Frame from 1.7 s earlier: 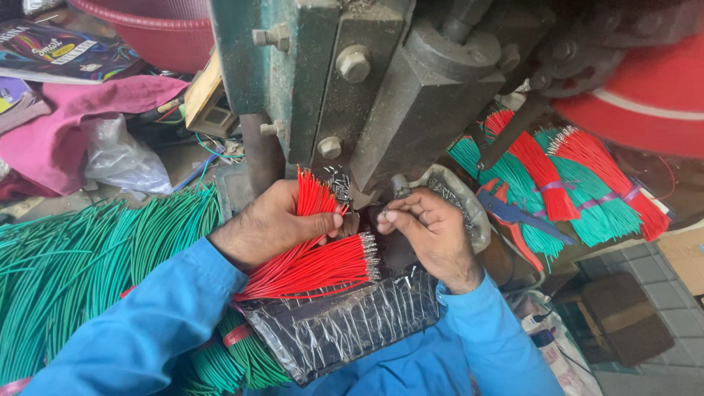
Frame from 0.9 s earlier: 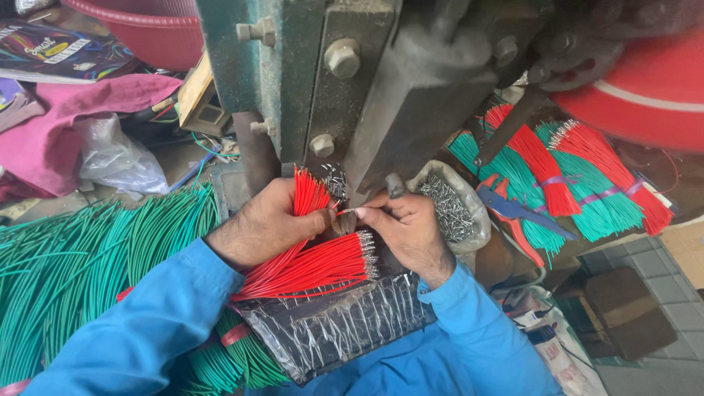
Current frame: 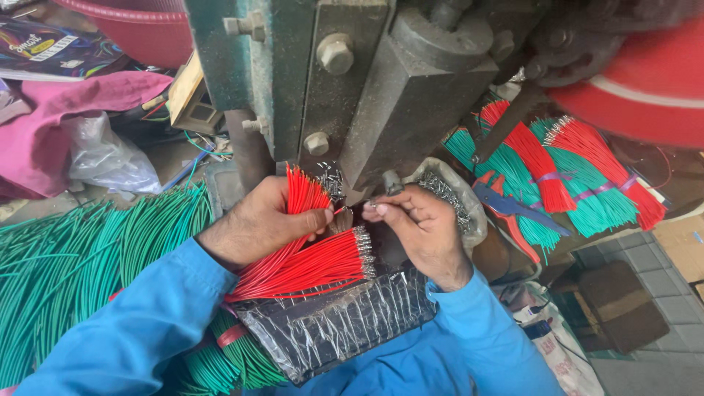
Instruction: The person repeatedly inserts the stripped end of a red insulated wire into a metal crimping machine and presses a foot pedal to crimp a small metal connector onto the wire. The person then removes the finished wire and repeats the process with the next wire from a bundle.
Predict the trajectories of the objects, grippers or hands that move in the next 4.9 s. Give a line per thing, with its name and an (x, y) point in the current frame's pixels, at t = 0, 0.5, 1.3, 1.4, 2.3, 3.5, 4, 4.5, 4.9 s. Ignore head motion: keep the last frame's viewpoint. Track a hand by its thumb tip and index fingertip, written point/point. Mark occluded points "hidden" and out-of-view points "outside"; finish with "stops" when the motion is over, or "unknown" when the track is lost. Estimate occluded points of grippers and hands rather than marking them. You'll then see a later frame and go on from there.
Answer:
left hand: (328, 218)/(329, 220) (328, 217)/(332, 219) (332, 222)/(329, 219) (336, 221)/(331, 224) (326, 213)/(329, 219) (329, 219)/(333, 218) (328, 214)/(332, 220) (332, 241)/(329, 223) (326, 228)/(328, 225)
right hand: (383, 210)/(377, 206) (358, 211)/(357, 209) (409, 252)/(405, 245) (400, 234)/(394, 222) (360, 209)/(357, 206) (384, 214)/(377, 207) (358, 211)/(355, 209) (418, 205)/(411, 196) (442, 210)/(438, 200)

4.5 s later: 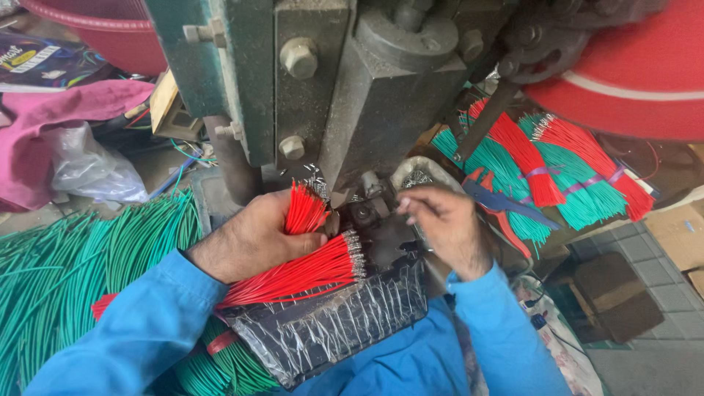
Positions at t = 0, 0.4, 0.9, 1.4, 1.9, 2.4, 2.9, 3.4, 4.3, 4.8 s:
bundle of red wires: (296, 229) (288, 225) (286, 223) stops
handful of small metal connectors: hidden (432, 205) (394, 265) (382, 267) stops
left hand: (321, 244)/(319, 226) (315, 231)/(317, 227) (312, 223)/(319, 219) (316, 226)/(321, 223) (314, 220)/(316, 220) (312, 223)/(318, 219) (314, 226)/(319, 219) (312, 222)/(315, 222) stops
right hand: (408, 204)/(401, 195) (433, 208)/(429, 199) (398, 263)/(389, 262) (407, 239)/(393, 233) (355, 215)/(352, 210) (349, 215)/(344, 210) (389, 250)/(386, 240) (357, 213)/(352, 203) (373, 250)/(370, 237) (367, 213)/(358, 207)

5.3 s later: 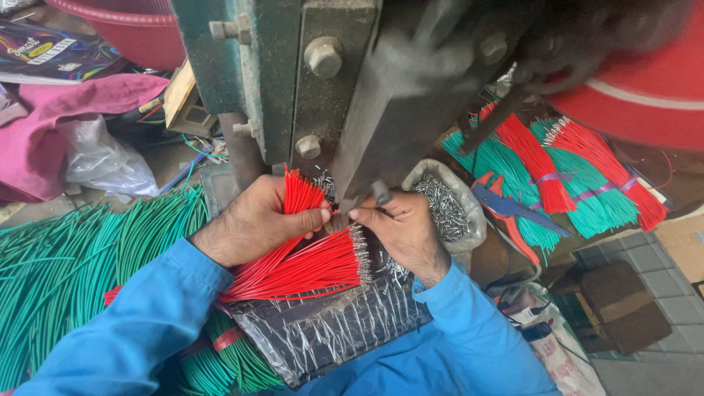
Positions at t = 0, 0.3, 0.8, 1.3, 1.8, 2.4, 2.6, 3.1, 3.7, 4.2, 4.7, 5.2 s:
right hand: (354, 213)/(353, 212) (360, 226)/(354, 215) (390, 237)/(387, 228) (357, 214)/(353, 210) (357, 218)/(352, 213) (399, 227)/(391, 214) (391, 211)/(386, 205) (357, 213)/(353, 210) (405, 240)/(395, 232) (407, 228)/(396, 214) (360, 212)/(356, 207) (359, 219)/(352, 211)

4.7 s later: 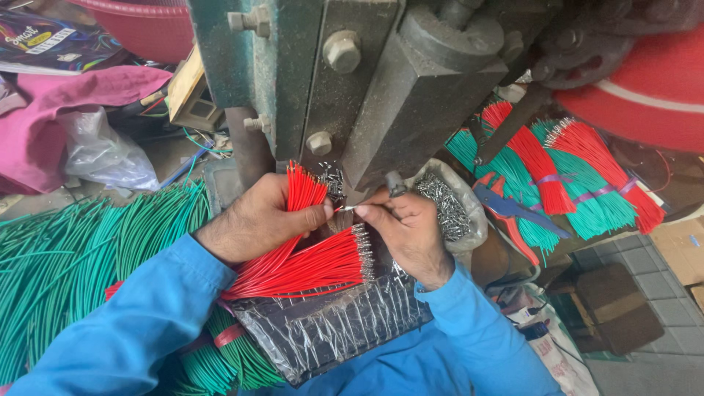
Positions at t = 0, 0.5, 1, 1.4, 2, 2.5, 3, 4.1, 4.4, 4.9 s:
right hand: (362, 211)/(359, 205) (361, 217)/(354, 209) (405, 229)/(399, 224) (367, 210)/(362, 205) (362, 219)/(354, 211) (402, 255)/(409, 249) (372, 212)/(367, 204) (394, 235)/(389, 227) (408, 240)/(402, 233) (412, 252)/(408, 242)

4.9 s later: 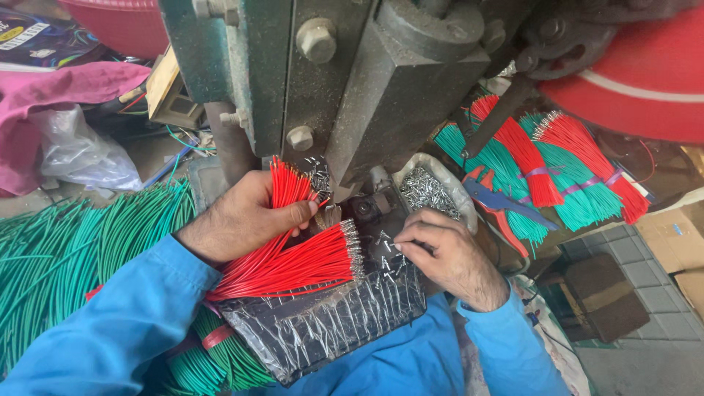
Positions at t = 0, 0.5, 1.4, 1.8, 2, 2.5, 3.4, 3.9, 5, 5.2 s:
right hand: (402, 248)/(398, 238) (377, 209)/(371, 203) (360, 220)/(351, 211) (394, 237)/(387, 229) (393, 214)/(387, 205) (349, 208)/(345, 204) (387, 242)/(382, 234) (358, 206)/(354, 198) (393, 256)/(388, 247) (390, 219)/(382, 214)

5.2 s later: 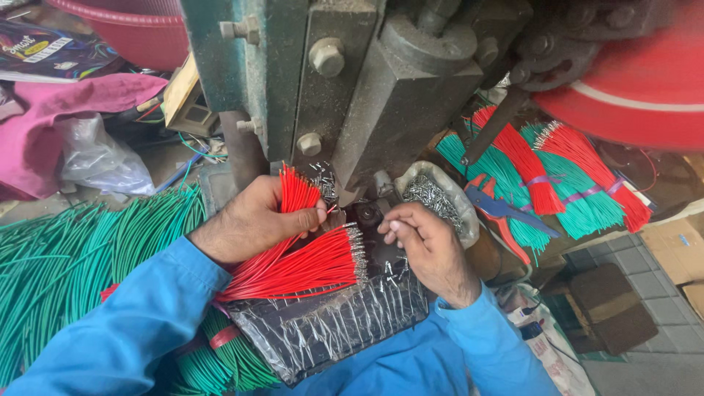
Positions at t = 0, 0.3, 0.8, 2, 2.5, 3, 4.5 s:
right hand: (393, 225)/(385, 220) (362, 211)/(357, 201) (355, 214)/(352, 214) (393, 251)/(392, 242) (362, 212)/(359, 204) (351, 213)/(350, 212) (353, 214)/(348, 207)

